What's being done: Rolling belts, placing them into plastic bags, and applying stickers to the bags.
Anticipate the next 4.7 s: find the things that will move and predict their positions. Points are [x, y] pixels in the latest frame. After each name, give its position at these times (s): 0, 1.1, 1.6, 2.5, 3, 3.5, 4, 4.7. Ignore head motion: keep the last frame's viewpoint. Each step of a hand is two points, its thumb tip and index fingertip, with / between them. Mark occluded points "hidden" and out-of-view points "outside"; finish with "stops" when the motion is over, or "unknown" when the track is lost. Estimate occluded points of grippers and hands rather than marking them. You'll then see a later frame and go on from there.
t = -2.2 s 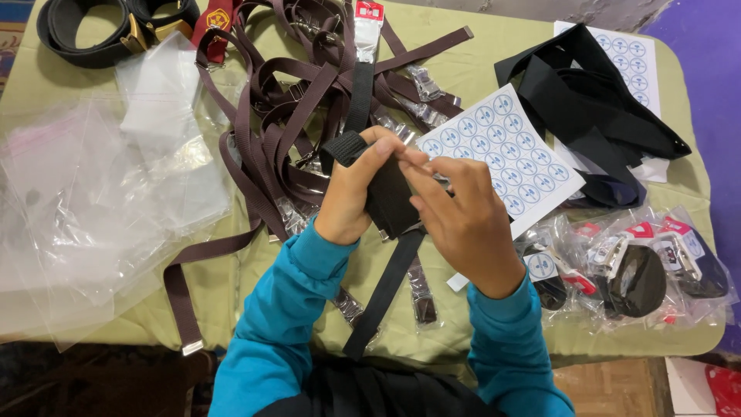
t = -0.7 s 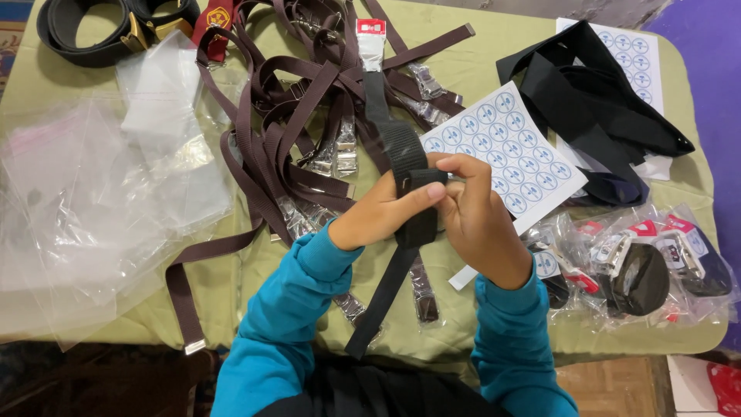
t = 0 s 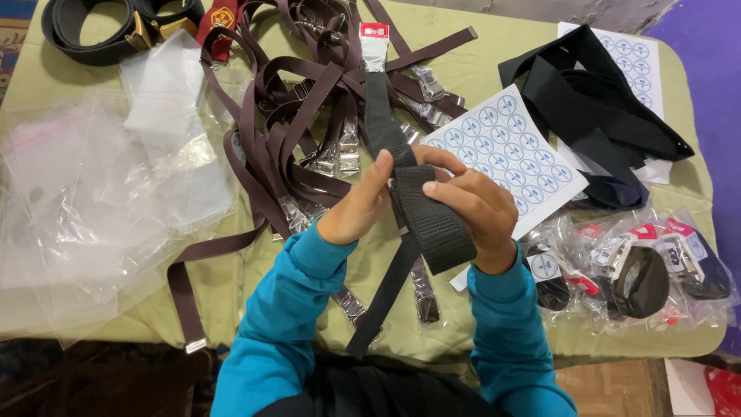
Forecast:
black webbing belt with red-tagged buckle: [423, 203] [393, 139] [391, 140] [438, 176] [436, 165] [445, 193] [411, 173] [404, 165]
left hand: [381, 150]/[457, 158] [416, 169]/[440, 146] [387, 144]/[402, 104] [443, 191]/[437, 157] [415, 145]/[432, 166] [431, 180]/[449, 139] [388, 153]/[432, 116] [385, 125]/[414, 102]
right hand: [432, 208]/[427, 186] [385, 218]/[421, 139] [400, 188]/[422, 130] [458, 224]/[466, 155] [479, 233]/[472, 135] [443, 203]/[446, 178] [431, 203]/[424, 187] [450, 161]/[445, 129]

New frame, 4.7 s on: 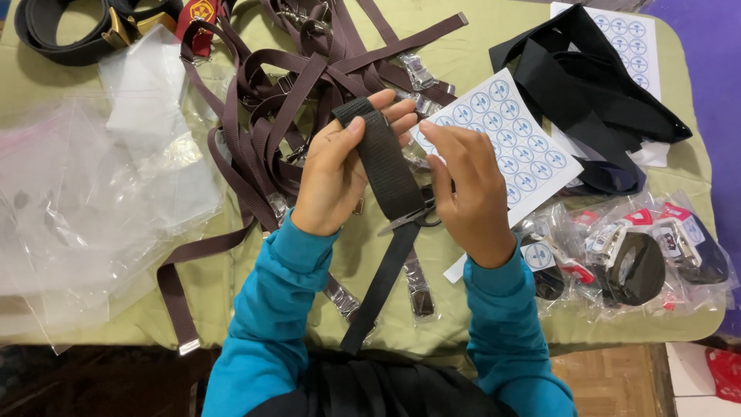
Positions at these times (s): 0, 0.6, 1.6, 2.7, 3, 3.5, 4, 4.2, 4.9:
black webbing belt with red-tagged buckle: [384, 160] [404, 183] [398, 162] [442, 201] [436, 170] [412, 151] [420, 179] [421, 175] [374, 147]
left hand: [361, 118]/[392, 94] [360, 129]/[405, 102] [394, 150]/[420, 171] [416, 244]/[412, 186] [446, 230]/[423, 143] [387, 168]/[404, 119] [390, 157]/[427, 140] [388, 155]/[429, 124] [164, 152]/[147, 139]
right hand: [432, 154]/[424, 121] [411, 192]/[398, 182] [407, 161]/[391, 164] [432, 221]/[470, 163] [444, 197]/[471, 121] [436, 171]/[525, 97] [426, 165]/[418, 116] [425, 159]/[417, 120] [388, 144]/[383, 134]

